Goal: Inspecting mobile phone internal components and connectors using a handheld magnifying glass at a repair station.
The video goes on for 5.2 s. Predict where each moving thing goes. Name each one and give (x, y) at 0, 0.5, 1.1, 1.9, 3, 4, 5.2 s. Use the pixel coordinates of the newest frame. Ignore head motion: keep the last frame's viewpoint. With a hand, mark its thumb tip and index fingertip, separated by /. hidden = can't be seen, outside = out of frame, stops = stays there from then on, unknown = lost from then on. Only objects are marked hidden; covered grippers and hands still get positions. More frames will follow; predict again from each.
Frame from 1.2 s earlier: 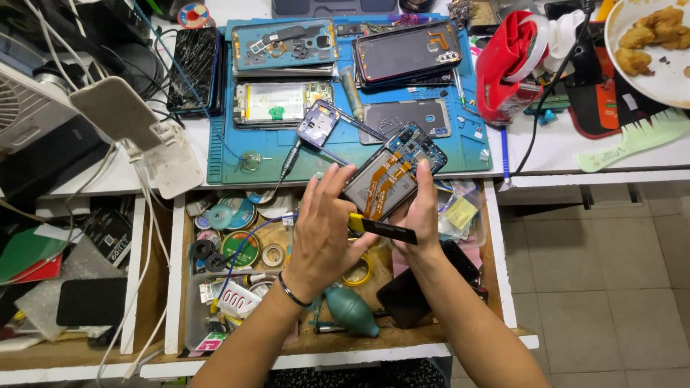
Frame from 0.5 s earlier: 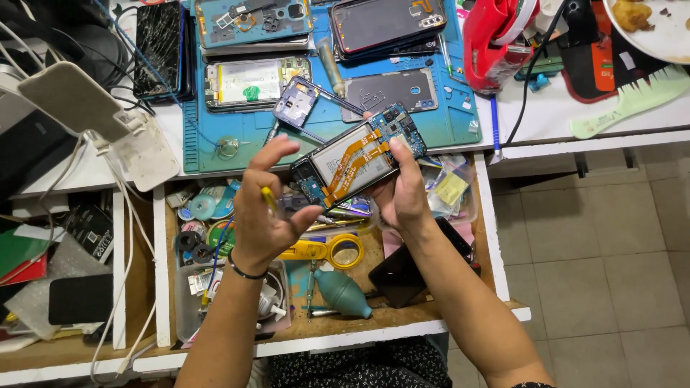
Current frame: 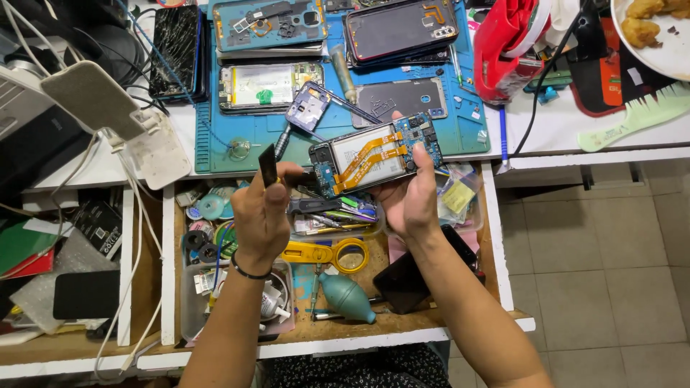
opened phone with orange flex cables: (375, 156) (383, 152) (364, 164) (359, 184) (355, 165) (340, 197) (344, 208)
black and yellow pry tool: (268, 172) (266, 178) (280, 173) (299, 165) (283, 166) (284, 172) (310, 167)
left hand: (273, 188)/(301, 182) (296, 181)/(288, 183) (350, 202)/(335, 191) (338, 193)/(310, 186) (337, 186)/(309, 183) (322, 184)/(297, 175) (310, 198)/(295, 177)
right hand: (421, 142)/(395, 115) (430, 142)/(410, 111) (397, 155)/(373, 120) (393, 159)/(368, 139) (367, 159)/(392, 120) (346, 183)/(352, 137) (342, 193)/(340, 148)

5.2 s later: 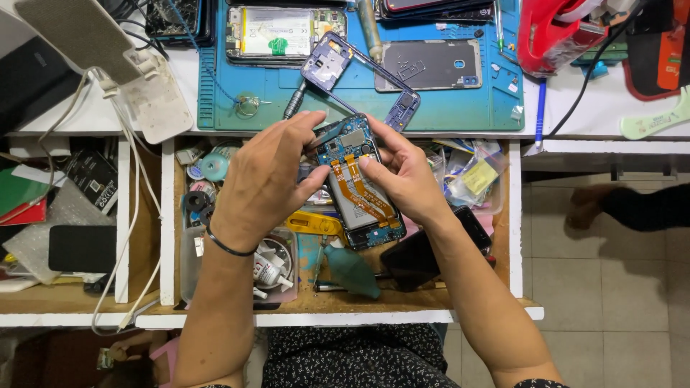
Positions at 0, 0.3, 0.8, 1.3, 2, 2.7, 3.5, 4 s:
black and yellow pry tool: (329, 133) (344, 137) (358, 138) (364, 126) (325, 122) (338, 113) (329, 112) (355, 116)
left hand: (325, 167)/(312, 143) (326, 171)/(328, 142) (321, 170)/(339, 140) (323, 164)/(343, 135) (335, 166)/(319, 141) (328, 165)/(326, 134) (331, 163)/(331, 132) (325, 163)/(333, 128)
right hand: (361, 164)/(362, 114) (350, 171)/(351, 120) (354, 171)/(356, 119) (360, 164)/(363, 112) (373, 154)/(378, 97) stops

